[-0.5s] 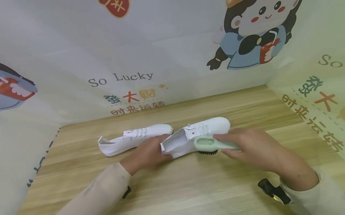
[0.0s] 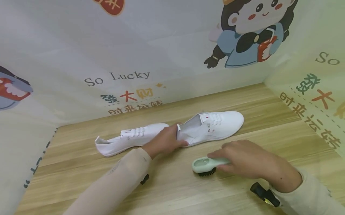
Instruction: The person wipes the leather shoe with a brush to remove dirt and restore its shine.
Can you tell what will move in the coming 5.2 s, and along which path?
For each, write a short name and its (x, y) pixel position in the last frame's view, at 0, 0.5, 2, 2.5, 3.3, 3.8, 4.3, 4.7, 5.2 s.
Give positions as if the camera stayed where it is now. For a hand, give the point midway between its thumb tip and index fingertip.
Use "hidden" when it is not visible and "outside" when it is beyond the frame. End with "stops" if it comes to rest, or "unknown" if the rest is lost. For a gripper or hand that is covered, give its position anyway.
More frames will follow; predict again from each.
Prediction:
white leather shoe: (210, 128) (218, 120) (219, 115) stops
white leather shoe: (133, 139) (133, 139) (133, 139) (134, 138) (143, 141) (161, 159) (177, 167) (181, 157) (182, 152)
pale green shoe brush: (209, 164) (209, 165) (207, 162) (206, 162) (206, 163) (202, 166) (198, 173) (184, 165) (167, 162)
left hand: (182, 133) (189, 124) (114, 126) (107, 144) (119, 148) (133, 164) (150, 171) (154, 171) (152, 160)
right hand: (206, 158) (207, 159) (205, 157) (204, 156) (204, 157) (201, 162) (195, 166) (184, 162) (169, 159)

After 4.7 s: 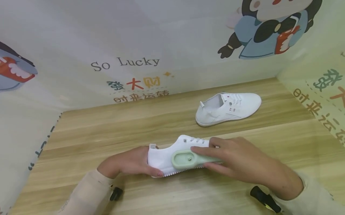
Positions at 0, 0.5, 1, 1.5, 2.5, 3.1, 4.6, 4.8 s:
pale green shoe brush: (192, 159) (175, 154) (171, 154) (193, 148) (194, 151) (180, 154) (183, 151) (177, 152)
left hand: (160, 163) (158, 152) (161, 159) (161, 158) (161, 161) (161, 159) (161, 155) (161, 156)
right hand: (192, 155) (177, 152) (174, 152) (193, 145) (194, 149) (180, 151) (184, 148) (178, 150)

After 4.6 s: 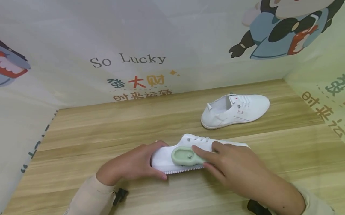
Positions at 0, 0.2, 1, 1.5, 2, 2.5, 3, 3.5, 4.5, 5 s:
pale green shoe brush: (190, 157) (184, 158) (200, 155) (219, 150) (191, 157) (183, 158) (206, 153) (230, 145) (177, 156) (187, 154)
right hand: (192, 154) (185, 156) (200, 151) (217, 147) (192, 156) (185, 156) (206, 150) (227, 143) (177, 153) (185, 152)

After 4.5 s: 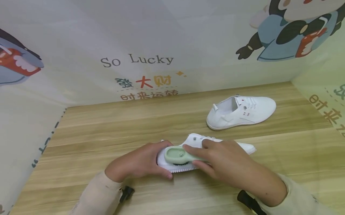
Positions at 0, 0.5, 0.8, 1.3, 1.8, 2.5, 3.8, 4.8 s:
white leather shoe: (198, 146) (199, 146) (197, 154) (201, 154) (200, 156) (200, 149) (198, 152) (200, 152)
pale green shoe brush: (183, 155) (193, 154) (212, 152) (244, 147) (224, 154) (191, 157) (222, 149) (241, 142)
right hand: (183, 152) (191, 151) (212, 150) (242, 145) (222, 150) (189, 154) (222, 148) (239, 141)

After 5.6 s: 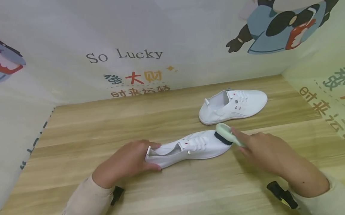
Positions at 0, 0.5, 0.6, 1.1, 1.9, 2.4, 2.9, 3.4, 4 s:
pale green shoe brush: (228, 135) (220, 135) (220, 134) (227, 137) (231, 137) (221, 135) (229, 133) (229, 140) (221, 135)
right hand: (225, 136) (218, 136) (218, 135) (223, 136) (225, 136) (218, 135) (225, 133) (224, 138) (218, 135)

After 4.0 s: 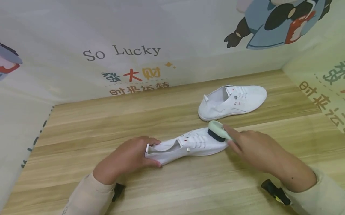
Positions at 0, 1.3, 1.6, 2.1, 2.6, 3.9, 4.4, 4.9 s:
pale green shoe brush: (220, 131) (224, 131) (233, 136) (220, 135) (228, 131) (226, 120) (224, 125) (221, 131)
left hand: (158, 150) (157, 151) (157, 150) (157, 151) (158, 150) (155, 137) (159, 136) (158, 137)
right hand: (218, 132) (221, 133) (228, 134) (217, 134) (224, 131) (221, 121) (221, 124) (220, 129)

